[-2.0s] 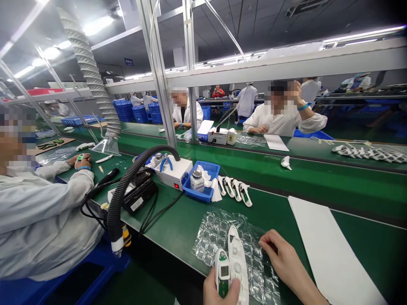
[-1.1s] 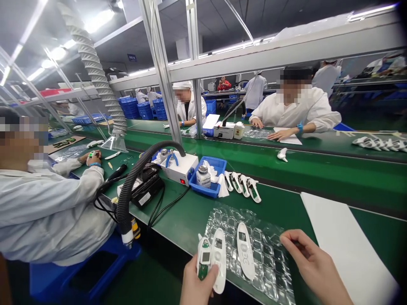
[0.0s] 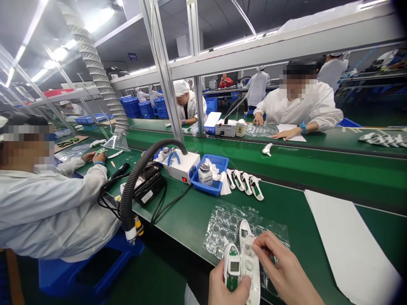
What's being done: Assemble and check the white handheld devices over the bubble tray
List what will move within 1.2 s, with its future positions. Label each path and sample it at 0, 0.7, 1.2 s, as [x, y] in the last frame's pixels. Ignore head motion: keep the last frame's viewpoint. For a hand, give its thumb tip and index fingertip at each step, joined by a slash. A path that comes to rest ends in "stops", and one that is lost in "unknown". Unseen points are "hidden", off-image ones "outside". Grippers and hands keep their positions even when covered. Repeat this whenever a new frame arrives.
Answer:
white device body with green circuit board: [233, 268] [189, 275] [158, 279]
white front cover with buttons: [251, 270] [249, 271] [179, 266]
right hand: [255, 247]/[258, 258] [247, 252]/[257, 256] [171, 260]/[173, 271]

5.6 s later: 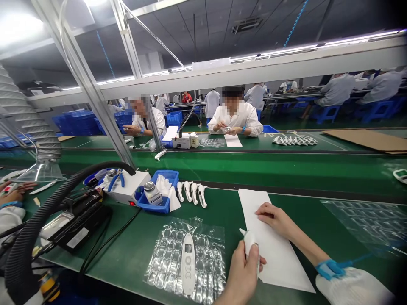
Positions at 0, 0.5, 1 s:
white device body with green circuit board: [251, 252] [246, 255] [218, 276]
white front cover with buttons: [257, 258] [252, 262] [223, 279]
left hand: [255, 241]/[258, 249] [247, 240]/[251, 250] [211, 250]/[236, 279]
right hand: [258, 215]/[256, 217] [262, 207]/[265, 212] [223, 252]/[227, 266]

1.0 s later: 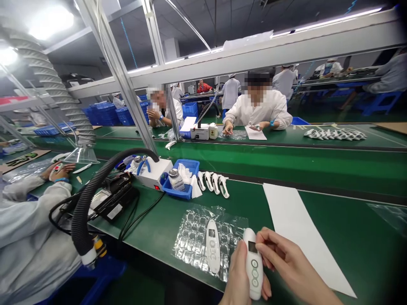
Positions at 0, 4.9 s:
white device body with green circuit board: [249, 261] [224, 152]
white front cover with buttons: [254, 264] [224, 152]
right hand: [256, 240]/[258, 253] [287, 188]/[291, 190]

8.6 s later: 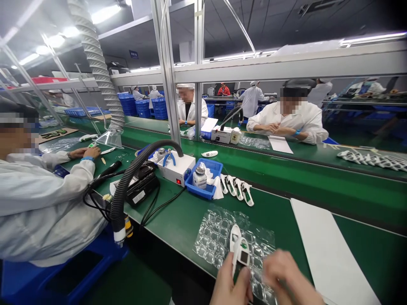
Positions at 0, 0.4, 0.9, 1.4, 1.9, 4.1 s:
white front cover with buttons: [235, 238] [235, 238] [237, 260] [237, 275] [235, 275] [131, 264]
white device body with green circuit board: [240, 261] [210, 252] [205, 250] [217, 259] [215, 256] [69, 299]
left hand: [247, 265]/[234, 252] [222, 250]/[220, 247] [228, 259]/[223, 260] [234, 273]/[230, 270] [233, 269]/[228, 269] [104, 265]/[125, 269]

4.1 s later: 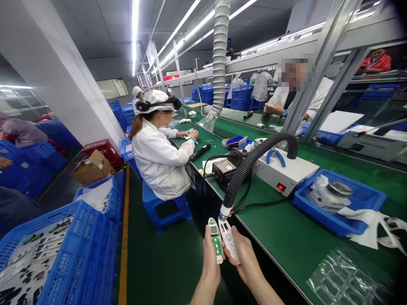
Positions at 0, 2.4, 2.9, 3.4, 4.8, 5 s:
white front cover with buttons: [229, 240] outside outside hidden hidden hidden
white device body with green circuit board: [215, 241] outside outside hidden outside outside
left hand: [208, 224]/[220, 238] outside unknown
right hand: [228, 224]/[223, 239] outside unknown

